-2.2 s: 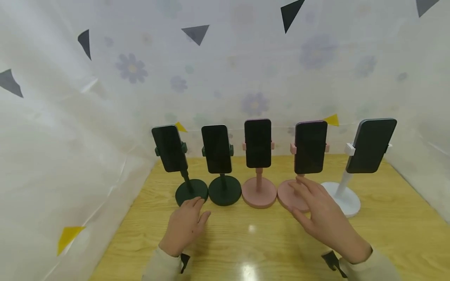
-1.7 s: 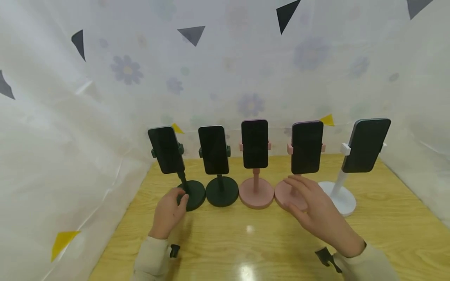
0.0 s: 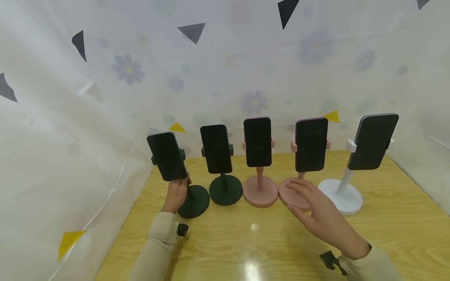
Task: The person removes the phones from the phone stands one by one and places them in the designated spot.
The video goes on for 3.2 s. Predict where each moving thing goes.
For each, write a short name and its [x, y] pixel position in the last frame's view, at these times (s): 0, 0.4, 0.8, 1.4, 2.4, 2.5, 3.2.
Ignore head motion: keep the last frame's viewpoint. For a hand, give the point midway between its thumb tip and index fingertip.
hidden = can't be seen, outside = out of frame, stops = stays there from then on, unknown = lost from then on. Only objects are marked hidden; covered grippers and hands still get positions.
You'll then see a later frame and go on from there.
dark green phone stand: [191, 194] [202, 207] [228, 215] [270, 222] [268, 223] [268, 223] [275, 224]
black phone with blue edges: [167, 156] [180, 168] [205, 172] [263, 180] [266, 180] [266, 180] [274, 180]
left hand: [190, 175] [201, 186] [229, 185] [271, 191] [279, 206] [279, 207] [283, 207]
right hand: [288, 197] [291, 198] [297, 198] [309, 187] [292, 165] [291, 163] [265, 154]

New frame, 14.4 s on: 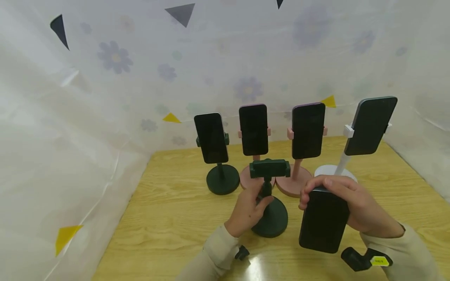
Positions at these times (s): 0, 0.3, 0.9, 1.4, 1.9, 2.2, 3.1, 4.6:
dark green phone stand: [269, 208] [257, 210] [197, 204] [179, 181] [183, 176] stops
black phone with blue edges: [324, 220] [323, 223] [317, 226] [315, 229] [318, 227] [317, 228] [264, 224] [198, 224]
left hand: [274, 192] [261, 197] [199, 188] [178, 164] [182, 160] [182, 160] [153, 173] [139, 185]
right hand: [318, 185] [316, 189] [309, 194] [304, 197] [308, 194] [305, 197] [255, 196] [204, 203]

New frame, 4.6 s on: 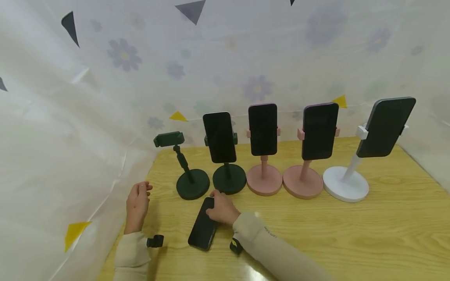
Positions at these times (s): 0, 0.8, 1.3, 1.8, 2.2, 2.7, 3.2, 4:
black phone with blue edges: [205, 224] [192, 223] [186, 222] [176, 224] [177, 224] [189, 222] stops
left hand: [146, 183] [157, 191] [158, 194] [156, 196] [156, 197] [163, 193] [183, 182] [214, 164]
right hand: [211, 202] [204, 210] [203, 210] [196, 211] [196, 211] [198, 213] [224, 208] [283, 190]

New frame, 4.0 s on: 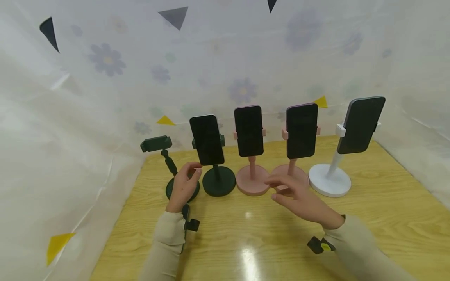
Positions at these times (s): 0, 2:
right hand: [270, 188] [290, 187]

